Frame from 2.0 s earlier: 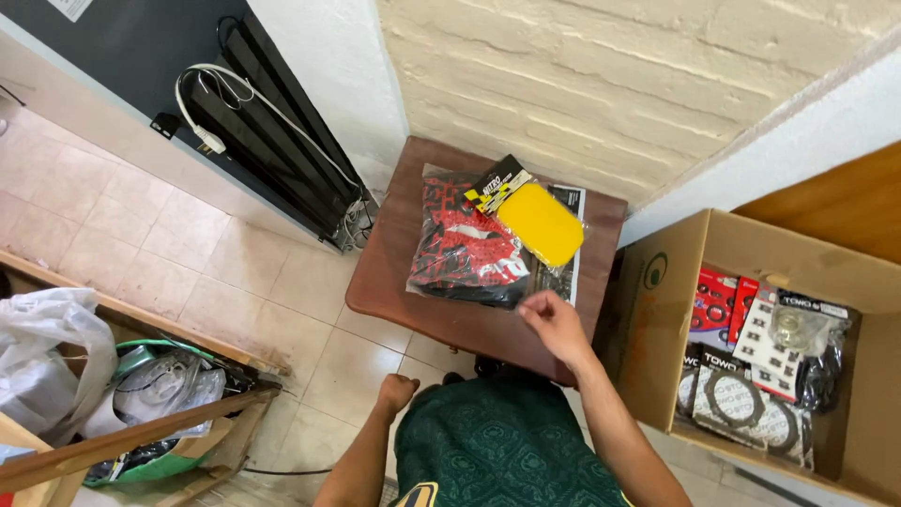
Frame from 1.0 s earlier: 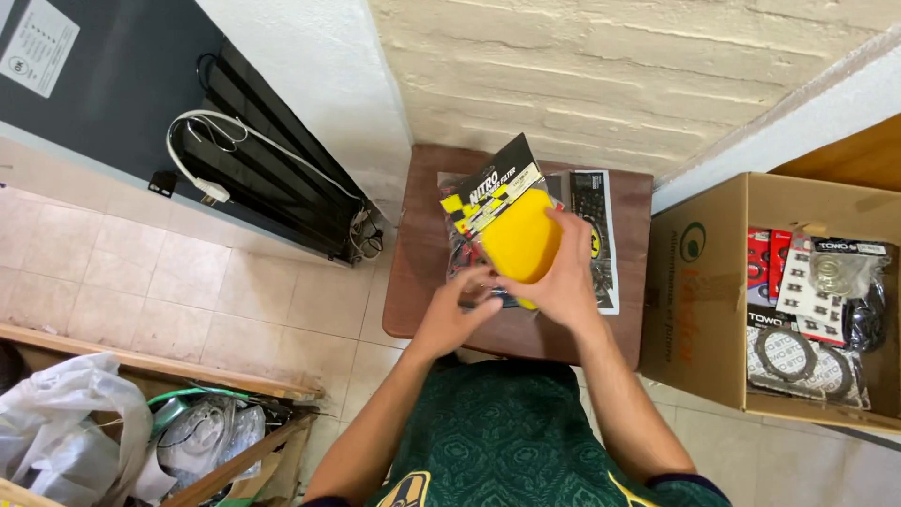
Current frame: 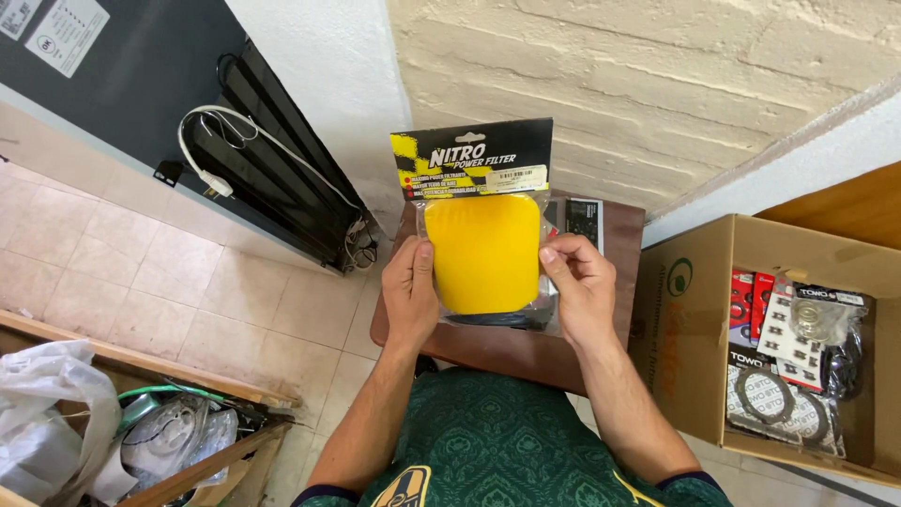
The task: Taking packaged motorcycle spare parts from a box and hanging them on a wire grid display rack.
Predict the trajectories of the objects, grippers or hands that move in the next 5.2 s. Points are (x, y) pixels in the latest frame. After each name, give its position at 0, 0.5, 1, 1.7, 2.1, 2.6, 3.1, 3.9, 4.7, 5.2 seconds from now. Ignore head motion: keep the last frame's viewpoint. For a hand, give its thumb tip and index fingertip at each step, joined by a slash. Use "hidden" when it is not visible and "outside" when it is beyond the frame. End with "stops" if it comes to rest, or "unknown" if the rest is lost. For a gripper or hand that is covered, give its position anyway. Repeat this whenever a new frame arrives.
yellow Nitro foam filter packet: (481, 232) (491, 236) (484, 240) (374, 295) (389, 311) (413, 375) outside outside outside outside
left hand: (417, 240)/(446, 263) (425, 241)/(449, 264) (424, 236)/(426, 230) (322, 275)/(322, 279) (333, 306)/(337, 310) (374, 404)/(373, 383) outside outside outside outside
right hand: (541, 248)/(540, 248) (554, 226)/(547, 230) (545, 227)/(537, 235) (445, 272)/(439, 275) (443, 277)/(435, 268) (409, 333)/(411, 332) (371, 470)/(366, 469) outside (498, 474)/(499, 456) (415, 464)/(424, 451)

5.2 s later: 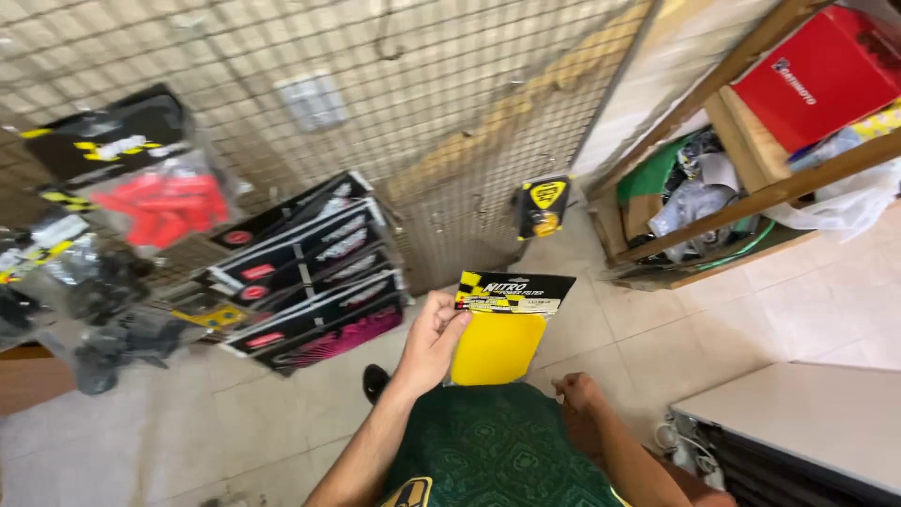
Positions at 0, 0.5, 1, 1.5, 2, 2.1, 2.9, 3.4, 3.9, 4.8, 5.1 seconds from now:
yellow Nitro foam filter packet: (503, 330) (574, 326) (590, 312) (575, 267) (588, 240) (595, 230) (549, 259) (460, 233) (453, 161) (425, 156) (390, 139)
left hand: (468, 313)/(466, 309) (557, 314)/(559, 304) (571, 310)/(565, 303) (551, 282)/(548, 267) (571, 264)/(570, 247) (577, 256)/(574, 232) (440, 150)/(447, 145) (397, 87)/(411, 89) (389, 80)/(406, 84) (357, 130)/(387, 120) (340, 229)/(322, 199)
right hand: (557, 382)/(556, 395) (602, 373)/(590, 356) (567, 317)/(634, 266) (538, 275)/(623, 222) (560, 249)/(606, 186) (569, 236)/(609, 177) (538, 282)/(503, 227) (433, 254)/(456, 165) (405, 191)/(456, 85) (368, 169)/(408, 78) (410, 188)/(437, 144)

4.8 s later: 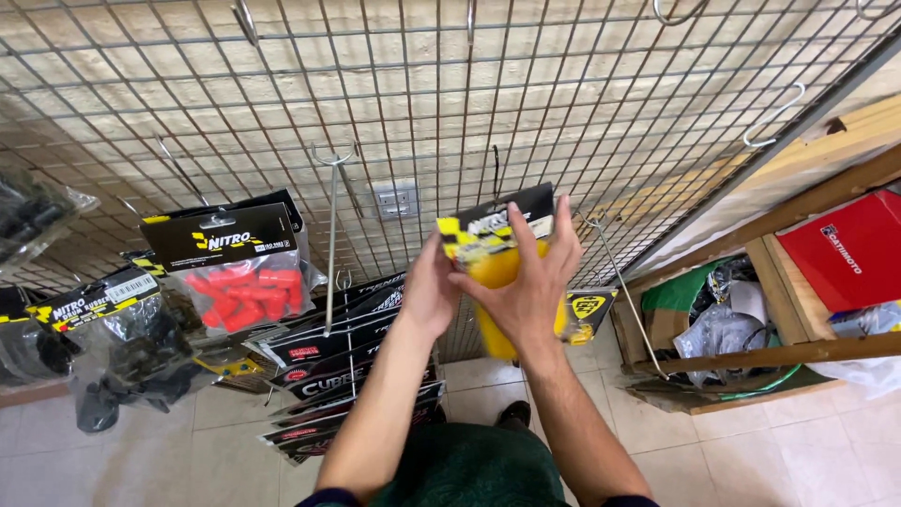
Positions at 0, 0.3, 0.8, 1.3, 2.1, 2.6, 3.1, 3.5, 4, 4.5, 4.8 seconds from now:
yellow Nitro foam filter packet: (500, 266) (470, 246) stops
left hand: (438, 229)/(465, 222) (404, 323)/(390, 288) (422, 305)/(407, 262) (436, 337)/(434, 300) (504, 428)/(490, 433) outside (522, 441)/(512, 449) (520, 476)/(525, 482) outside outside outside
right hand: (448, 275)/(510, 206) (475, 290)/(511, 256) (478, 291)/(510, 265) (473, 304)/(503, 274) outside outside outside outside outside outside outside

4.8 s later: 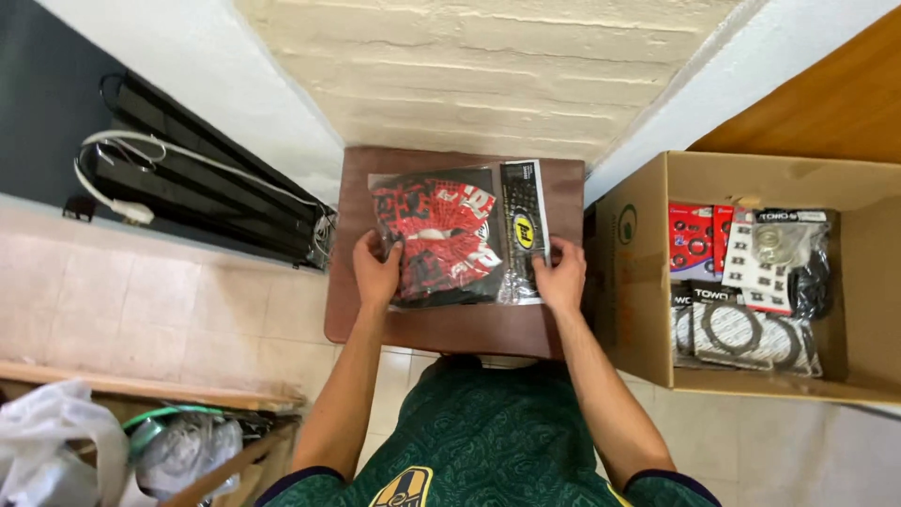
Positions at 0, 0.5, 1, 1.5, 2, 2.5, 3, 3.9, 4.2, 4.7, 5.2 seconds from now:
red and black patterned item in clear bag: (458, 235) (461, 237) (464, 233) (458, 215) (467, 282) (479, 484) outside outside outside outside outside
left hand: (401, 243)/(374, 231) (417, 240)/(404, 235) (415, 244)/(403, 238) (354, 272)/(372, 251) (358, 323)/(356, 321) outside outside outside outside outside outside
right hand: (535, 259)/(551, 242) (530, 236)/(540, 235) (533, 219)/(537, 218) (536, 190)/(531, 190) (497, 282)/(511, 279) (483, 492)/(480, 449) outside outside outside outside outside

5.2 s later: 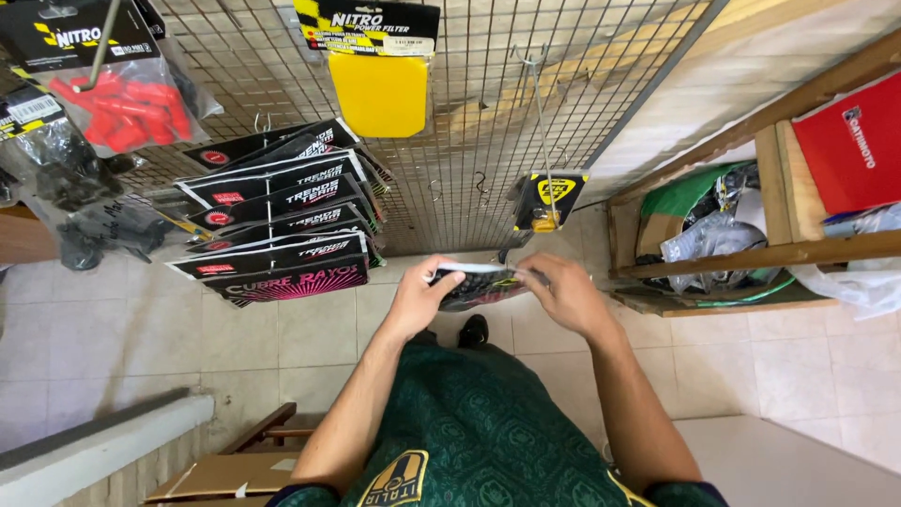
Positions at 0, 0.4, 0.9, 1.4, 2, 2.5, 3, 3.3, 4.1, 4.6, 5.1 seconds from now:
red and black patterned item in clear bag: (481, 284) (469, 291) (460, 317) (449, 338) (484, 333) (467, 333) (446, 296) (440, 249) (446, 226) stops
left hand: (463, 277)/(466, 268) (440, 278)/(444, 253) (455, 305)/(458, 293) (447, 339)/(445, 336) (487, 324)/(476, 320) (434, 302)/(438, 307) (422, 196)/(419, 192) (423, 193)/(431, 182) (433, 182)/(447, 183) (427, 181)/(441, 187) (426, 186)/(435, 182)
right hand: (519, 276)/(514, 274) (485, 295)/(486, 294) (459, 304)/(462, 308) (445, 334)/(453, 336) (485, 332)/(487, 329) (490, 330)/(488, 325) (463, 294)/(465, 288) (454, 244)/(454, 238) (445, 214)/(447, 210) (432, 208)/(432, 206) (433, 200)/(433, 196)

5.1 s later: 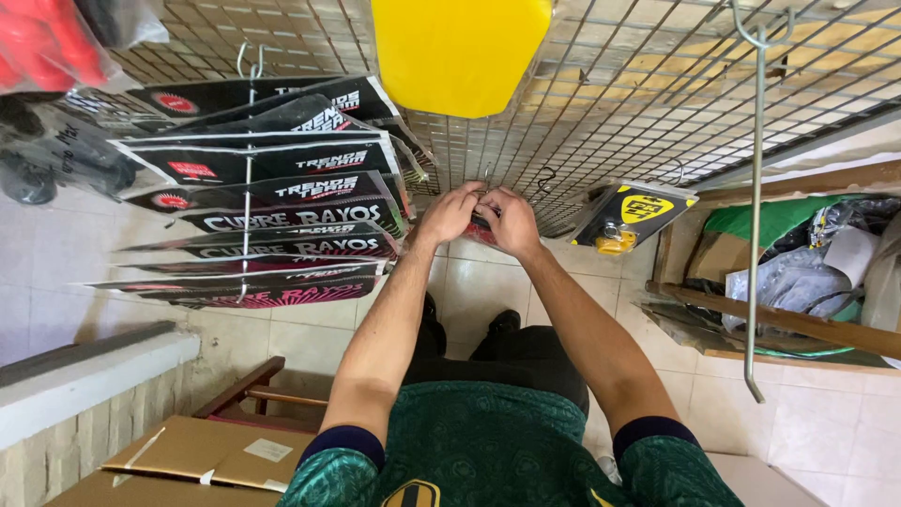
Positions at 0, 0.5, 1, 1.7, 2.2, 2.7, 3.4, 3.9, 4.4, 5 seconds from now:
left hand: (473, 192)/(484, 185) (478, 193)/(487, 185) (452, 287)/(455, 259) (411, 321)/(396, 326) (452, 353)/(459, 355) (503, 476)/(484, 440) (519, 467)/(515, 435) (453, 465)/(469, 445) (359, 478)/(364, 460) outside/(309, 506)
right hand: (477, 208)/(479, 203) (486, 205)/(487, 199) (484, 222)/(500, 211) (453, 439)/(449, 440) (397, 486)/(405, 475) outside (329, 444)/(337, 439) (311, 369)/(320, 356) (214, 405)/(226, 398) (155, 417)/(167, 409)

